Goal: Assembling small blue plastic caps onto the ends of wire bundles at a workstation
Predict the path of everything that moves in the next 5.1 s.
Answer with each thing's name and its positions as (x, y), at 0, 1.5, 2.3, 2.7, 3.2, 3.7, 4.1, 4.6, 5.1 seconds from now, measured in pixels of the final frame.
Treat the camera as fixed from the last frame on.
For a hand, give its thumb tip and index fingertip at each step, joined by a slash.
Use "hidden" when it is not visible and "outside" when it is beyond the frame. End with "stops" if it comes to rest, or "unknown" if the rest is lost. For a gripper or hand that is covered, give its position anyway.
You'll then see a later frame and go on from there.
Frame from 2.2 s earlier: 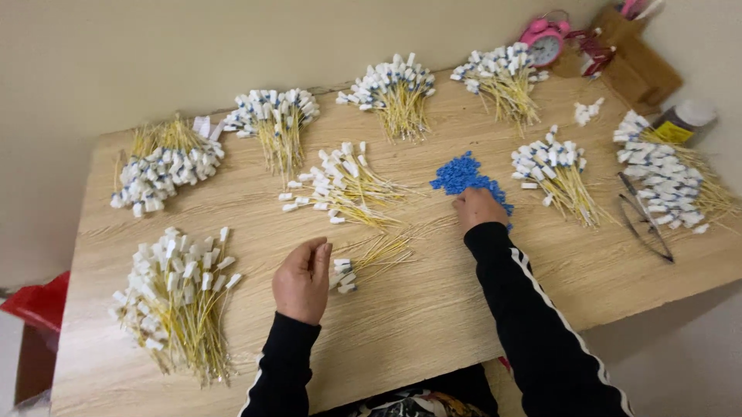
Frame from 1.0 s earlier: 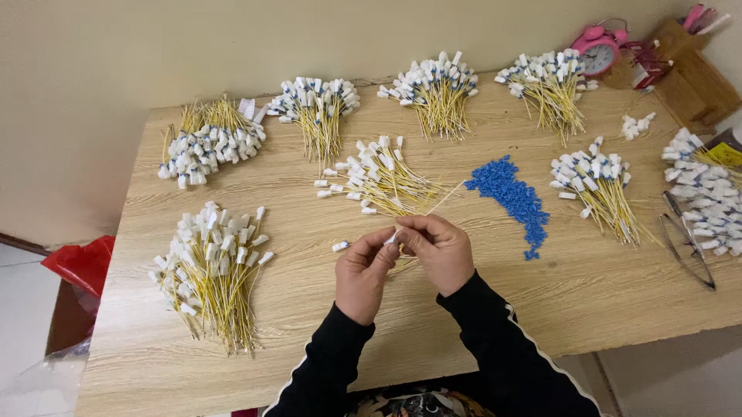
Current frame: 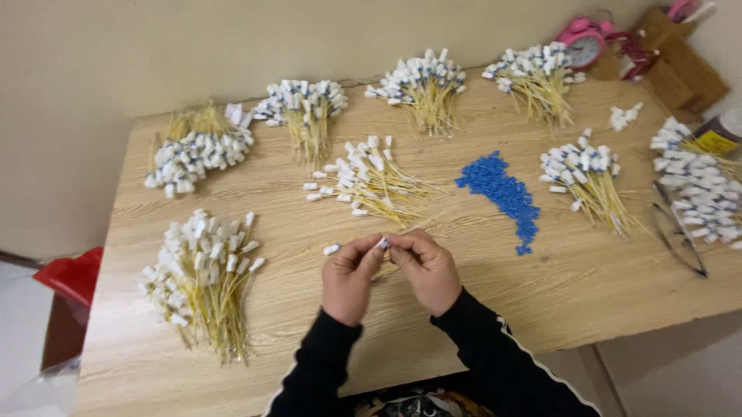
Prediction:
yellow wire with white connector: hidden (368, 215) (373, 238) (394, 223) (404, 218) (391, 225) (386, 232) hidden hidden
left hand: (381, 248)/(380, 236) (356, 225)/(355, 211) (360, 245)/(358, 238) (367, 245)/(365, 230) (381, 247)/(378, 232) (381, 237)/(378, 227) (368, 240)/(365, 231) (365, 190)/(366, 183) (373, 171)/(375, 171)
right hand: (393, 248)/(387, 236) (462, 204)/(466, 206) (383, 239)/(382, 231) (384, 241)/(385, 230) (387, 239)/(386, 231) (392, 244)/(385, 224) (428, 217)/(426, 208) (454, 192)/(453, 189) (467, 191)/(467, 188)

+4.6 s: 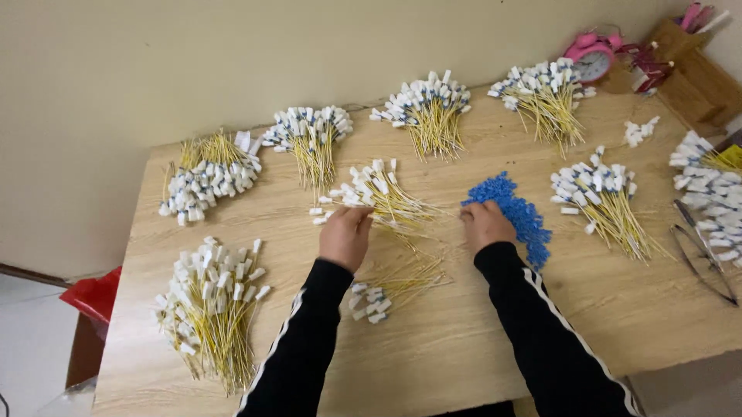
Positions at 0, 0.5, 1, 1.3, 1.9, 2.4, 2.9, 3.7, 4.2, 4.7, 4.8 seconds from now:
yellow wire with white connector: hidden hidden (389, 198) (386, 207) (403, 223) (403, 233) (405, 234) hidden hidden hidden hidden
small blue plastic cap: hidden (475, 210) (445, 225) (431, 223) (385, 250) (387, 255) (381, 264) hidden hidden hidden hidden
left hand: (370, 219)/(372, 211) (380, 197)/(382, 196) (371, 195)/(370, 186) (363, 203)/(361, 190) (381, 257)/(376, 241) (388, 269)/(381, 251) (384, 265)/(378, 252) (356, 265)/(347, 254) (352, 255)/(348, 246) (356, 254)/(355, 247) (359, 259)/(359, 248)
right hand: (464, 216)/(463, 212) (476, 217)/(477, 214) (450, 226)/(447, 220) (434, 231)/(434, 221) (389, 250)/(386, 244) (394, 259)/(392, 251) (389, 268)/(383, 257) (464, 213)/(459, 199) (465, 220)/(464, 212) (465, 226)/(466, 221) (468, 226)/(469, 220)

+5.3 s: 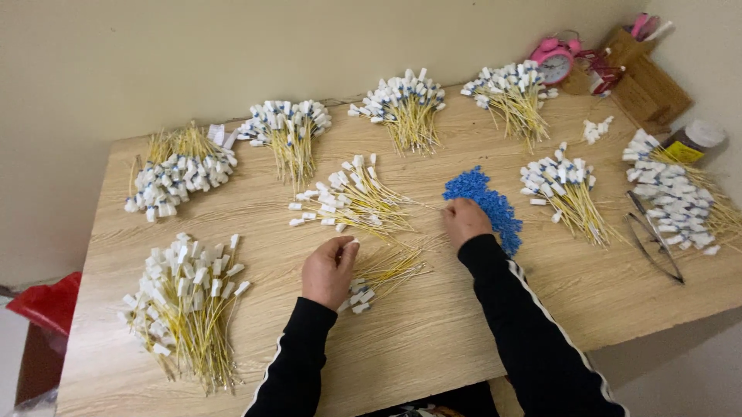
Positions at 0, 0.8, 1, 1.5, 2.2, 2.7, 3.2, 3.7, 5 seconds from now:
yellow wire with white connector: (371, 240) (357, 246) (368, 244) (363, 237) (389, 224) (394, 225) (384, 245) hidden hidden
small blue plastic cap: (425, 218) (382, 237) (381, 237) (378, 239) (374, 241) (370, 245) (362, 254) hidden hidden
left hand: (355, 246)/(353, 240) (339, 249)/(334, 238) (352, 251)/(349, 242) (338, 250)/(338, 238) (370, 255)/(370, 242) (367, 254)/(368, 242) (358, 260)/(362, 249) (330, 254)/(329, 240) (304, 232)/(296, 226)
right hand: (446, 211)/(449, 212) (388, 243)/(386, 237) (388, 227)/(387, 223) (400, 204)/(402, 202) (376, 241)/(375, 236) (380, 255)/(372, 241) (432, 228)/(432, 217) (465, 214)/(462, 210) (453, 227)/(453, 221)

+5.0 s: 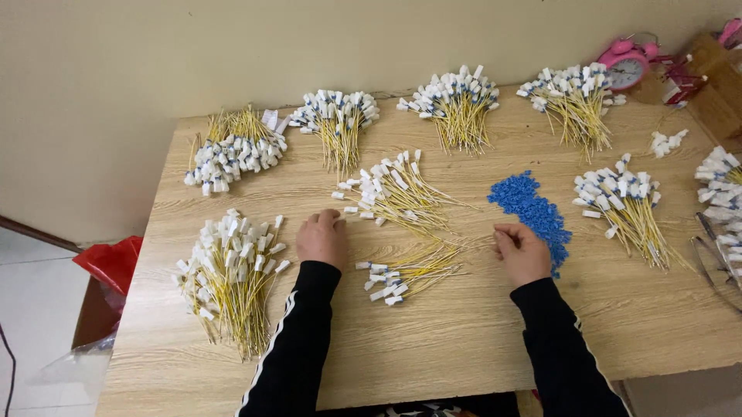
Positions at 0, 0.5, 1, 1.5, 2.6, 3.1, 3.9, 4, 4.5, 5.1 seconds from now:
yellow wire with white connector: (354, 217) (391, 220) (437, 210) (439, 212) (421, 235) (403, 255) hidden hidden hidden hidden
small blue plastic cap: (495, 229) (430, 230) (420, 227) (418, 238) (409, 242) hidden hidden hidden hidden hidden
left hand: (343, 222)/(336, 216) (363, 220)/(364, 204) (399, 243)/(398, 229) (409, 249)/(409, 239) (403, 247)/(401, 240) (381, 252)/(383, 247) (379, 189)/(392, 179) (378, 191)/(388, 184) (378, 189)/(381, 182) (385, 194)/(382, 190)
right hand: (495, 233)/(495, 228) (434, 237)/(433, 228) (422, 232)/(421, 223) (427, 237)/(425, 229) (419, 252)/(413, 240) (506, 215)/(503, 204) (501, 223)/(504, 217) (502, 227)/(505, 218) (501, 223)/(504, 216) (485, 223)/(491, 218)

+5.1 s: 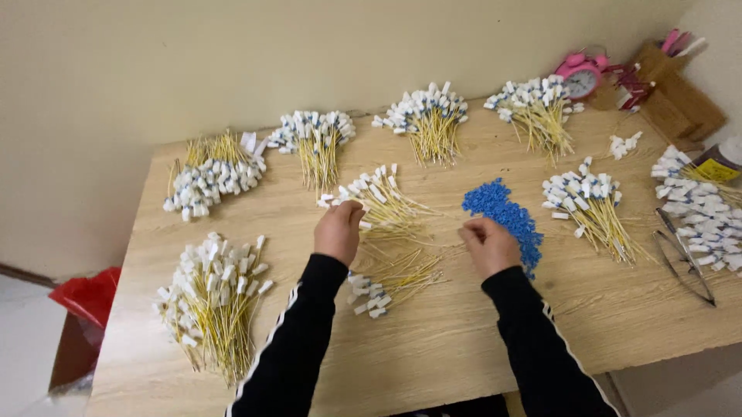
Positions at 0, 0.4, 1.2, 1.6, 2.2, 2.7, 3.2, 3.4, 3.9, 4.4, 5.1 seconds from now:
yellow wire with white connector: (380, 215) (392, 206) (396, 230) (396, 233) (401, 236) (393, 258) hidden hidden hidden hidden hidden
yellow wire with white connector: hidden hidden (332, 216) (332, 216) (332, 216) (332, 216) (332, 216) (338, 216) (332, 219) (354, 209) (414, 220)
small blue plastic cap: hidden hidden hidden hidden hidden (483, 224) hidden hidden hidden hidden (400, 240)
left hand: (362, 210)/(359, 207) (374, 203)/(375, 191) (373, 244)/(376, 235) (383, 254)/(375, 240) (383, 251)/(377, 242) (369, 271)/(373, 266) (340, 235)/(336, 223) (335, 224)/(331, 210) (319, 225)/(316, 216) (336, 213)/(337, 204) (402, 258)/(393, 240)
right hand: (462, 232)/(467, 227) (363, 248)/(369, 242) (395, 236)/(398, 231) (391, 241)/(395, 238) (396, 261)/(391, 239) (484, 227)/(485, 219) (483, 226)/(490, 230) (482, 230)/(487, 227) (481, 230)/(488, 231) (460, 233)/(458, 231) (407, 243)/(408, 239)

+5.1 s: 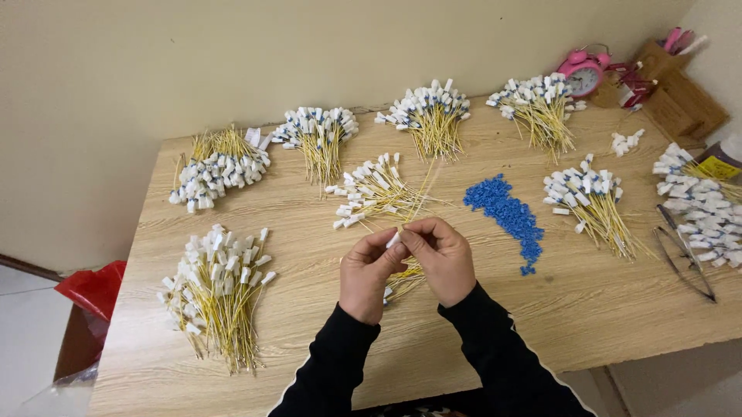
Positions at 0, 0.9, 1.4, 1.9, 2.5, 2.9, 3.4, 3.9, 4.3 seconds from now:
yellow wire with white connector: (415, 207) (418, 214) (417, 224) (414, 216) hidden hidden hidden hidden hidden
yellow wire with white connector: hidden hidden hidden hidden hidden (367, 215) (383, 221) (411, 216) (411, 208)
small blue plastic cap: hidden hidden hidden hidden hidden hidden (434, 216) (409, 225) (402, 232)
left hand: (403, 247)/(395, 230) (401, 247)/(396, 230) (397, 249)/(393, 236) (388, 241)/(387, 227) (360, 251)/(361, 239) (360, 225)/(356, 211) (360, 226)/(356, 218) (393, 238)/(392, 225) (399, 245)/(394, 229)
right hand: (408, 233)/(409, 228) (409, 242)/(402, 232) (405, 253)/(396, 236) (446, 227)/(447, 217) (473, 207)/(483, 213) (471, 210)/(479, 215) (433, 223)/(435, 211) (409, 231)/(410, 219) (407, 234)/(403, 225)

